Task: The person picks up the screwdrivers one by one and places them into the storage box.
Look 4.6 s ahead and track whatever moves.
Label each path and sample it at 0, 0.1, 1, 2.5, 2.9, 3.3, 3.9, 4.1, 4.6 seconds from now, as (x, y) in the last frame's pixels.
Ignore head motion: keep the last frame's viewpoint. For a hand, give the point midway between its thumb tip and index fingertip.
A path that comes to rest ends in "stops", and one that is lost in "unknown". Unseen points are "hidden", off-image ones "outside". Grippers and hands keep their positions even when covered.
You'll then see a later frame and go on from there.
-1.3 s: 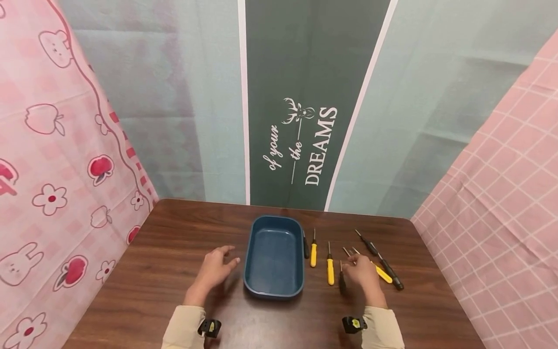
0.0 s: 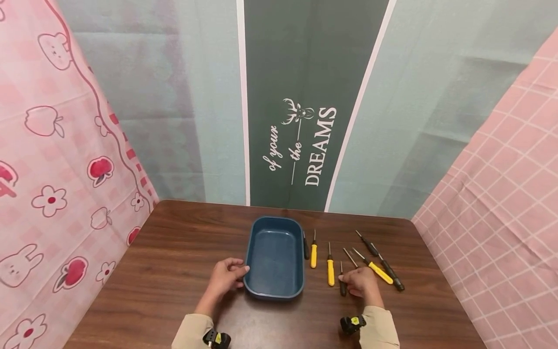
small black screwdriver: (343, 282) (343, 282) (345, 281) (317, 267) (306, 263) (299, 261) (285, 260) (280, 258) (267, 255)
right hand: (350, 283) (349, 284) (353, 282) (326, 266) (314, 264) (308, 259) (293, 257) (289, 255) (276, 252)

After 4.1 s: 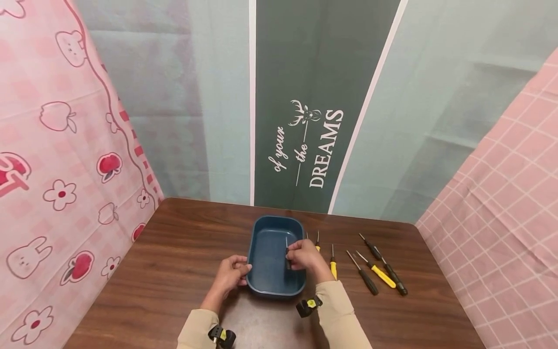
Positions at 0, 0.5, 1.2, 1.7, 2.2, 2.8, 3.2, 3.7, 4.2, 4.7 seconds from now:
small black screwdriver: (288, 257) (276, 252) (260, 255) (259, 260) (286, 269) stops
right hand: (293, 256) (280, 252) (265, 256) (261, 256) (267, 250) (275, 252) (286, 244) (298, 242) (313, 243) (318, 246)

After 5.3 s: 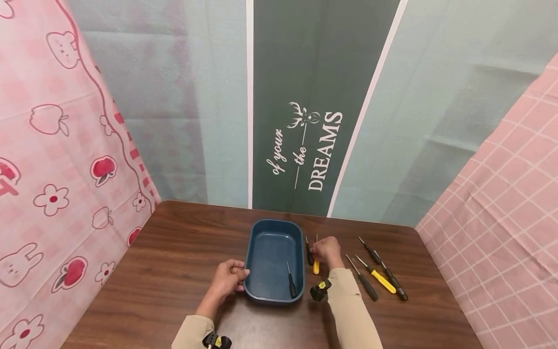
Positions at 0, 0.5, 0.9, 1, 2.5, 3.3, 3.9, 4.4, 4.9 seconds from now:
small black screwdriver: (310, 254) (311, 254) (311, 256) (312, 256) (304, 252) (280, 271) (281, 277) (266, 284) (266, 284)
right hand: (319, 252) (319, 254) (320, 256) (320, 257) (310, 253) (287, 276) (287, 277) (285, 278) (277, 271)

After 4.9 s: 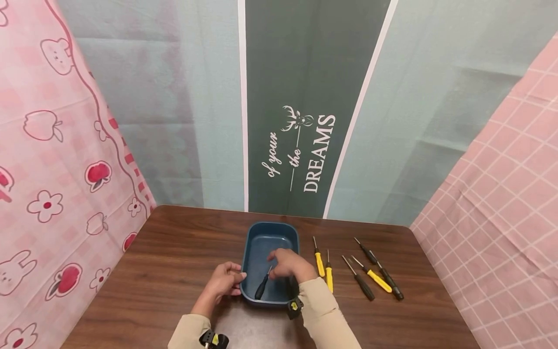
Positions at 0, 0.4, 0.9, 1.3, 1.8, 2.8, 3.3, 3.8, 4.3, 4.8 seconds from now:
right hand: (274, 273) (275, 273) (287, 269) (301, 266) (317, 266) (336, 276) stops

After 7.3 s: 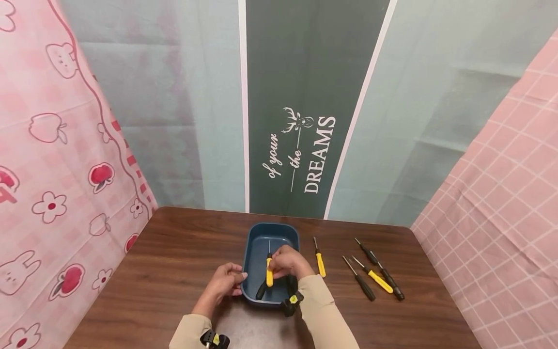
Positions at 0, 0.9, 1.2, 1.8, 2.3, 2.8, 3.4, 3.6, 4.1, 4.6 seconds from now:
yellow-handled screwdriver: (269, 268) (254, 279) stops
right hand: (274, 270) (258, 280) (258, 280) (258, 269) (267, 266) (282, 262) (299, 260) (306, 260) (319, 260) (329, 262)

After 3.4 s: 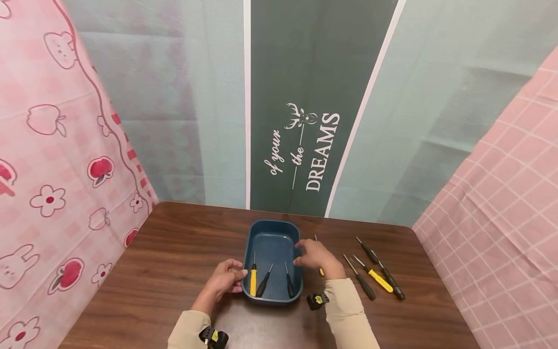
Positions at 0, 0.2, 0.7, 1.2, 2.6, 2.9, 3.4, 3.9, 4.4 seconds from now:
yellow-handled screwdriver: (320, 260) (320, 260) (320, 260) (320, 259) (322, 259) (320, 260) (315, 258) (303, 256) (289, 260)
right hand: (300, 258) (307, 258) (320, 259) (330, 261) (330, 263) (328, 265) (320, 263) (309, 259) (294, 262)

